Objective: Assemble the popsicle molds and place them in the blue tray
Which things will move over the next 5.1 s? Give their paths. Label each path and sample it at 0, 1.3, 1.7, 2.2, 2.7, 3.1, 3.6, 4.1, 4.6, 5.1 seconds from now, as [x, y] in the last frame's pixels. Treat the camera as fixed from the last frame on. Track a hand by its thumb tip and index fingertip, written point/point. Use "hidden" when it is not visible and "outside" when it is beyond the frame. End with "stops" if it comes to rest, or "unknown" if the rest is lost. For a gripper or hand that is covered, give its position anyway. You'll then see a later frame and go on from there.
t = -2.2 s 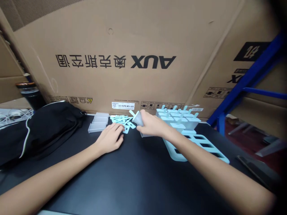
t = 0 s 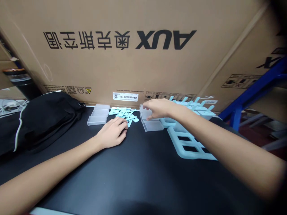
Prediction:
clear popsicle mold: [147, 112] [153, 113] stops
left hand: [125, 131]/[127, 130] [147, 133]/[150, 128] [150, 131]/[143, 123] [154, 135]/[143, 117] [155, 134]/[143, 121] [156, 133]/[144, 121] [157, 134]/[144, 118] [157, 135]/[145, 118] [156, 137]/[145, 116] [139, 136]/[131, 128]
right hand: [148, 118]/[145, 110] [174, 128]/[187, 135] [174, 127]/[186, 131] [174, 127]/[186, 131] [174, 128]/[185, 130] [174, 128]/[186, 132] [185, 135]/[197, 124] [192, 135]/[196, 126] [190, 129]/[197, 125] [174, 127]/[187, 134]

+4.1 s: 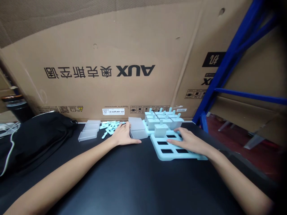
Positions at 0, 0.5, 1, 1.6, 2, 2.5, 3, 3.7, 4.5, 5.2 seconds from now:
clear popsicle mold: [161, 132] [161, 132] [160, 132] [160, 130] [129, 124] [121, 116] [136, 125] [138, 129] stops
blue popsicle stick lid: [161, 125] [161, 125] [161, 125] [160, 123] [123, 122] [116, 118] hidden hidden hidden hidden
clear popsicle mold: [177, 124] [177, 124] [177, 124] [177, 124] [177, 124] [177, 124] [177, 124] [177, 124] [177, 124] [185, 120]
blue popsicle stick lid: [178, 119] [178, 119] [178, 119] [178, 119] [178, 119] [178, 119] [178, 119] [178, 119] [178, 119] [189, 114]
left hand: [141, 143]/[131, 129] [140, 145]/[131, 127] [125, 146]/[119, 139] [118, 144]/[117, 141] [107, 133]/[105, 129] [105, 127]/[108, 127] [117, 135]/[118, 135] [130, 147]/[130, 144] stops
right hand: [168, 139]/[173, 132] [165, 135]/[172, 131] [154, 134]/[165, 139] [155, 132]/[163, 132] [130, 132]/[130, 122] [116, 123]/[121, 114] [136, 133]/[134, 122] [138, 134]/[137, 128] [169, 129]/[176, 129] [177, 122]/[182, 119]

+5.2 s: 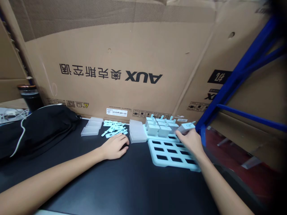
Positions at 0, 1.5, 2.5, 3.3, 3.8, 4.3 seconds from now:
clear popsicle mold: [184, 130] [124, 115] [136, 119] [136, 122] stops
blue popsicle stick lid: [189, 125] [121, 115] hidden hidden hidden hidden
left hand: [127, 148]/[128, 146] [116, 145]/[117, 143] [116, 144]/[118, 143] [117, 145]/[118, 145] stops
right hand: [176, 131]/[182, 129] [122, 122]/[123, 113] [136, 122]/[134, 117] [170, 113]/[169, 110] [156, 134]/[168, 126] [156, 134]/[168, 129]

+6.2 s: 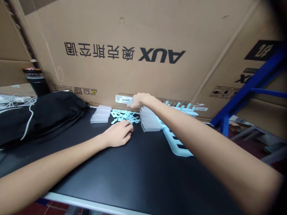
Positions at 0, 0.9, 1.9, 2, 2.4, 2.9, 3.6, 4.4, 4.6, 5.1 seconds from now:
clear popsicle mold: [132, 103] [149, 112] [151, 113] stops
left hand: [131, 133]/[132, 133] [131, 133]/[132, 133] [141, 124]/[143, 113] [140, 124]/[142, 113] [139, 125]/[144, 114] [139, 125]/[144, 114] [139, 125]/[142, 116] [139, 125]/[142, 118] [139, 125]/[142, 119] [138, 125]/[141, 121]
right hand: [126, 108]/[131, 104] [147, 119]/[145, 107] [156, 121]/[153, 109] [156, 121]/[153, 109] [155, 119]/[152, 108] [155, 108]/[156, 102] [161, 120]/[172, 124] [162, 121]/[173, 123] stops

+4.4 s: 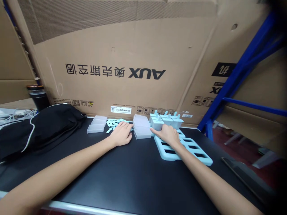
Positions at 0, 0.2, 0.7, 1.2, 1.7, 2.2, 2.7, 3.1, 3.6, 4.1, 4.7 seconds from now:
clear popsicle mold: [157, 127] [157, 126] [157, 126] [162, 121] [130, 115] [127, 112] [124, 112] [144, 126] stops
blue popsicle stick lid: [158, 121] [158, 121] [158, 120] [165, 116] [126, 116] [122, 115] hidden hidden hidden hidden hidden
left hand: [131, 133]/[134, 127] [132, 133]/[134, 128] [131, 133]/[133, 129] [124, 137]/[126, 136] [115, 138]/[118, 138] [116, 139]/[118, 138] [117, 138]/[119, 136] [122, 138]/[123, 135] [131, 140]/[133, 139] stops
right hand: [152, 128]/[162, 130] [153, 128]/[162, 130] [153, 128]/[162, 129] [157, 124]/[161, 125] [131, 122]/[132, 117] [120, 121]/[126, 114] [119, 117]/[126, 109] [144, 130]/[143, 121] [146, 130]/[144, 124] [173, 128]/[177, 126] [171, 124]/[180, 124]

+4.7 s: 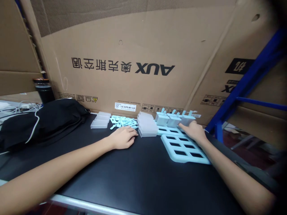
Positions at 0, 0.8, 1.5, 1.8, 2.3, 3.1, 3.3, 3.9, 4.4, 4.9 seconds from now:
clear popsicle mold: [186, 122] [138, 107] [128, 110] [113, 110] [102, 113] stops
blue popsicle stick lid: [188, 116] [127, 115] hidden hidden hidden hidden hidden hidden hidden hidden
left hand: [135, 138]/[138, 137] [103, 112]/[103, 109] [98, 114]/[99, 111] [96, 112]/[97, 111] [96, 111]/[97, 110] [100, 114]/[102, 112] [100, 115]/[101, 112] [98, 113]/[99, 108] [96, 111]/[99, 108] [115, 133]/[119, 134]
right hand: [178, 123]/[187, 124] [134, 112]/[140, 105] [124, 113]/[129, 109] [112, 114]/[115, 107] [101, 115]/[102, 109] [180, 116]/[183, 114] [177, 117]/[179, 119] [167, 125]/[173, 125] [167, 125]/[174, 124] unknown

